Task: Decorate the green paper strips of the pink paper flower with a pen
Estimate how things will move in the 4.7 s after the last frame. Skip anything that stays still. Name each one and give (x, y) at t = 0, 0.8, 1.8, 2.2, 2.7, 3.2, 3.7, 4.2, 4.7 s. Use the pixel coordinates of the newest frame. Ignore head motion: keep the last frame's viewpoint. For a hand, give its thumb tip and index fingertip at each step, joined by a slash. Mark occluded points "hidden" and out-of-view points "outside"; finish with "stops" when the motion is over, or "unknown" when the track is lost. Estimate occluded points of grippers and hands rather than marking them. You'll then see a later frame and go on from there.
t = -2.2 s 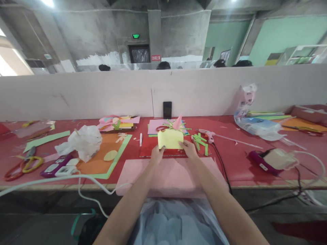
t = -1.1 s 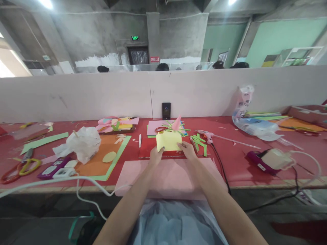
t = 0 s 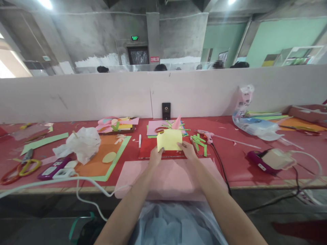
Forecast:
left hand: (164, 147)/(163, 145) (162, 146)/(161, 145) (159, 144)/(159, 142) (162, 148)/(162, 145) (162, 149)/(163, 147) (157, 144)/(158, 142) (155, 142)/(155, 140) (155, 142)/(155, 140) (157, 143)/(157, 141)
right hand: (178, 143)/(177, 141) (177, 144)/(179, 148) (181, 141)/(180, 141) (182, 141)/(179, 141) (182, 141)/(180, 142) (180, 142)/(179, 143) (175, 147)/(171, 145) (164, 145)/(164, 141) (165, 143)/(166, 140)

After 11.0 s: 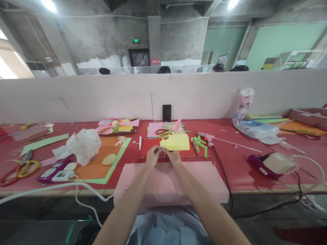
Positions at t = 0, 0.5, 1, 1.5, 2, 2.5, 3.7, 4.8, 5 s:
right hand: (165, 146)/(163, 147) (164, 147)/(164, 152) (164, 146)/(165, 151) (164, 147)/(165, 152) (165, 145)/(164, 151) (165, 146)/(165, 151) (169, 148)/(167, 148) (174, 144)/(171, 145) (174, 144)/(171, 145)

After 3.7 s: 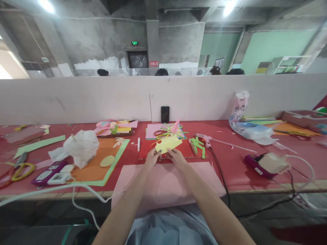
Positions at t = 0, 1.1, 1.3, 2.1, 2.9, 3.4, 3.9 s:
right hand: (167, 149)/(166, 149) (172, 146)/(169, 146) (172, 145)/(170, 146) (173, 145)/(170, 146) (165, 151)/(165, 149) (171, 145)/(167, 148) (167, 148)/(165, 149)

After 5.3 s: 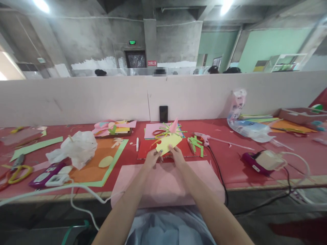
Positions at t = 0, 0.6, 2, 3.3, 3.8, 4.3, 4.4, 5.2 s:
right hand: (170, 145)/(167, 145) (174, 143)/(170, 145) (180, 141)/(177, 145) (170, 145)/(169, 147) (167, 147)/(166, 149) (167, 147)/(165, 151) (168, 146)/(165, 150) (172, 143)/(169, 150)

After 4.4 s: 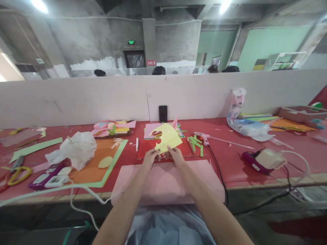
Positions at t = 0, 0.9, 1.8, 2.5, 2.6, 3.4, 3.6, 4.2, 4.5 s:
yellow paper sheet: (168, 138) (169, 140) (170, 138) (162, 144) (162, 144) (162, 141) (162, 142) (158, 142) (159, 144)
right hand: (167, 146)/(164, 150) (171, 143)/(168, 150) (174, 142)/(172, 145) (165, 148)/(165, 147) (164, 149)/(163, 148) (167, 147)/(165, 148) (168, 146)/(166, 148) (173, 144)/(171, 147) (169, 145)/(172, 142)

